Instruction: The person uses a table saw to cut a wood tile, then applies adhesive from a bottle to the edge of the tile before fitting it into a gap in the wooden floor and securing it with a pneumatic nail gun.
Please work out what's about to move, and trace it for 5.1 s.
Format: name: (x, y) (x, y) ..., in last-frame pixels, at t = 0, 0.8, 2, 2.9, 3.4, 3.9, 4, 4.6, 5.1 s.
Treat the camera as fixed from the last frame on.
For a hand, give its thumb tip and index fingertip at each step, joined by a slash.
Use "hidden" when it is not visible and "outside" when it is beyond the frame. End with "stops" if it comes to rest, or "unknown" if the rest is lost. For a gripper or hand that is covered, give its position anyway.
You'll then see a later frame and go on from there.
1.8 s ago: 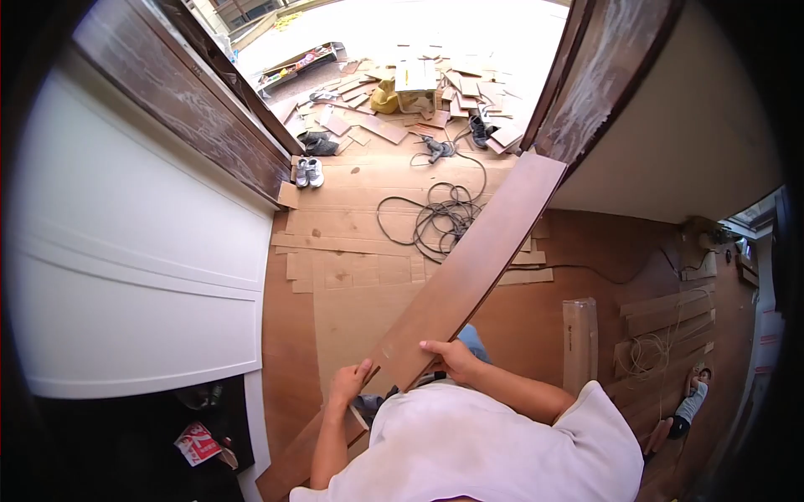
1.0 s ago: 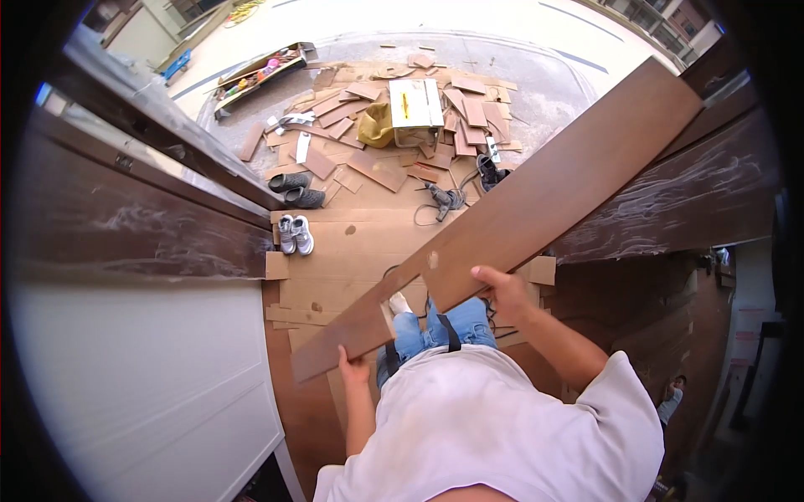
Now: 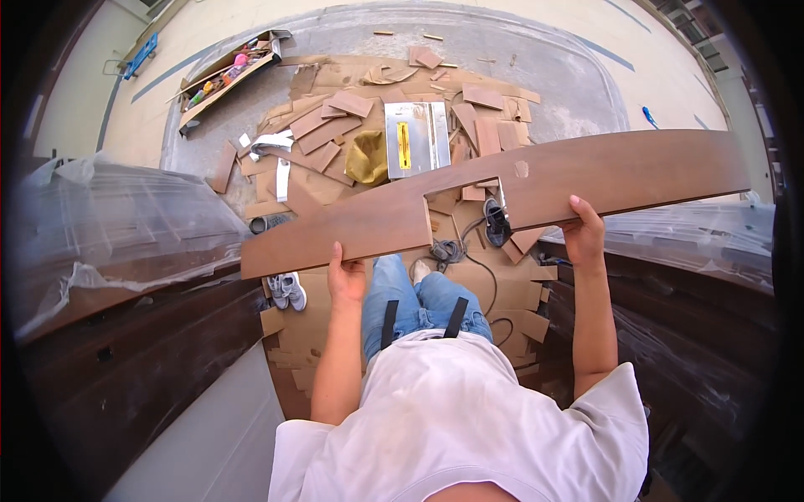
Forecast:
long notched wooden floor plank: (484, 171) (416, 118) (403, 112) stops
left hand: (335, 243)/(341, 238) (366, 138)/(364, 136) (377, 130)/(372, 126) stops
right hand: (574, 197)/(563, 184) (499, 131)/(498, 130) (447, 111)/(449, 102) (475, 126)/(475, 122) stops

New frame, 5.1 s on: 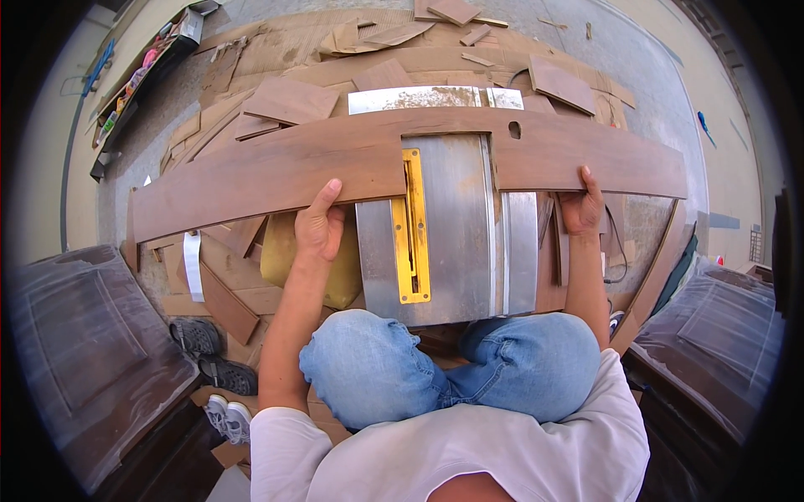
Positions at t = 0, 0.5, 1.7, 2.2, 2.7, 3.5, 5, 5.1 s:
long notched wooden floor plank: (418, 122) (418, 127) (418, 142) (421, 150) (419, 133) (416, 120) (420, 144) (419, 145)
left hand: (338, 184)/(325, 166) (339, 189)/(325, 170) (339, 206)/(326, 187) unknown
right hand: (585, 169)/(579, 157) (586, 174)/(579, 160) (588, 187)/(581, 170) (589, 195)/(583, 176) (589, 179)/(582, 163) (587, 167)/(579, 153) (589, 188)/(582, 173) (589, 190)/(582, 174)

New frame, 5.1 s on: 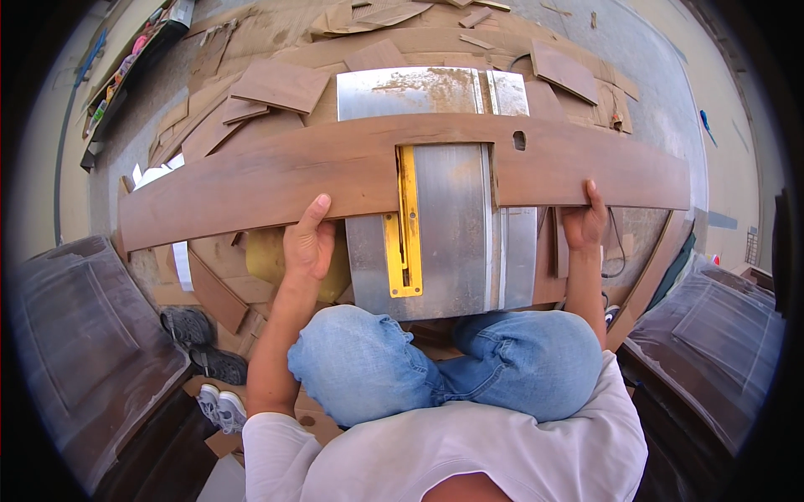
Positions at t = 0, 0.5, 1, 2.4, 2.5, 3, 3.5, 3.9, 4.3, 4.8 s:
long notched wooden floor plank: (413, 129) (414, 139) (414, 148) (418, 168) (415, 169) (414, 166) (400, 97) (402, 92) (462, 38) hidden
left hand: (326, 198)/(312, 176) (328, 208)/(314, 185) (328, 218)/(315, 194) unknown
right hand: (591, 183)/(584, 165) (593, 191)/(586, 173) (592, 200)/(586, 180) (593, 217)/(588, 195) (593, 217)/(588, 195) (593, 212)/(587, 191) (543, 103)/(529, 85) (561, 101)/(534, 86) (680, 227)/(661, 188) (746, 376)/(743, 320)

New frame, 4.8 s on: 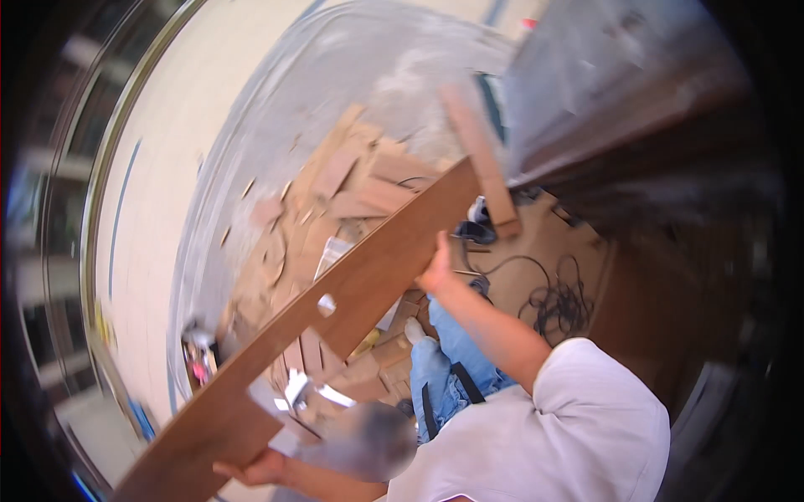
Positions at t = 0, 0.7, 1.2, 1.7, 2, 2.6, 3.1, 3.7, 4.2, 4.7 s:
long notched wooden floor plank: (295, 320) (646, 311) (726, 288) (761, 313) (757, 307) (741, 318) (734, 323) (736, 320) (738, 309) (740, 301)
left hand: (208, 468)/(202, 438) (687, 394)/(691, 345) (756, 330)/(758, 312) (760, 319)/(759, 312) (762, 320)/(761, 314) (740, 298)/(735, 297) (735, 315)/(731, 315) (738, 315)/(733, 317) (739, 311)/(738, 308) (742, 303)/(740, 302)
right hand: (442, 232)/(416, 230) (598, 336)/(602, 316) (602, 404)/(593, 406) (730, 325)/(731, 315) (738, 319)/(734, 315) (739, 319)/(739, 317) (737, 322)/(736, 320) (739, 316)/(737, 317) (729, 335)/(728, 336) (732, 332)/(731, 332)

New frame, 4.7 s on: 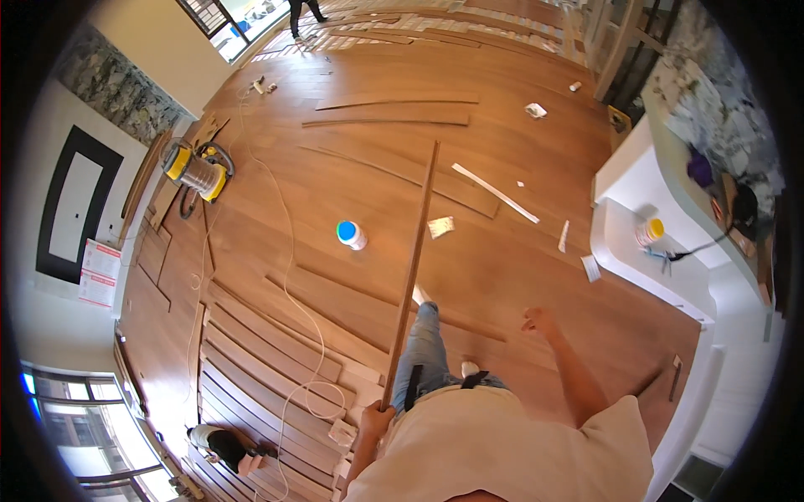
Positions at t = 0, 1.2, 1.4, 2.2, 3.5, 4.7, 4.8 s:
long notched wooden floor plank: (398, 345) (422, 124) (423, 110) (486, 52) (465, 25) outside outside
left hand: (392, 408)/(390, 411) (405, 149)/(401, 155) (411, 125)/(409, 131) (479, 59)/(475, 65) (479, 27)/(476, 34) outside outside
right hand: (524, 316)/(523, 319) (540, 142)/(538, 147) (547, 97)/(545, 102) (564, 100)/(563, 101) (534, 31)/(533, 34) outside outside

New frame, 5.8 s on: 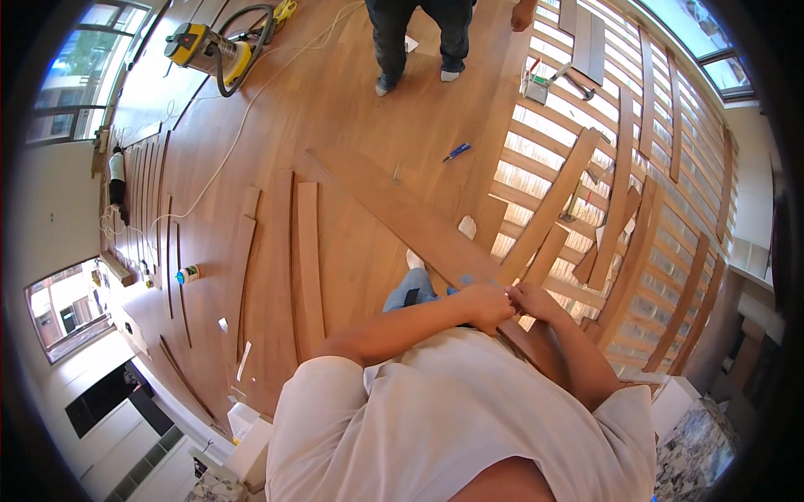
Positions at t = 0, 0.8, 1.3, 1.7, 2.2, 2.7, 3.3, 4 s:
long notched wooden floor plank: (471, 274) (495, 220) (495, 176) (528, 174) (542, 137) (525, 97) (523, 69) (527, 65)
left hand: (492, 329)/(498, 318) (524, 291)/(529, 279) (522, 210)/(523, 201) (387, 201)/(384, 202) (384, 190)/(387, 198) (390, 103)/(386, 109) (439, 28)/(435, 35) (416, 38)/(413, 42)
right hand: (509, 286)/(511, 303) (548, 249)/(531, 265) (543, 220)/(531, 251) (553, 202)/(542, 230) (561, 161)/(552, 189) (530, 133)/(530, 151) (522, 98)/(528, 111) (525, 88)/(531, 97)

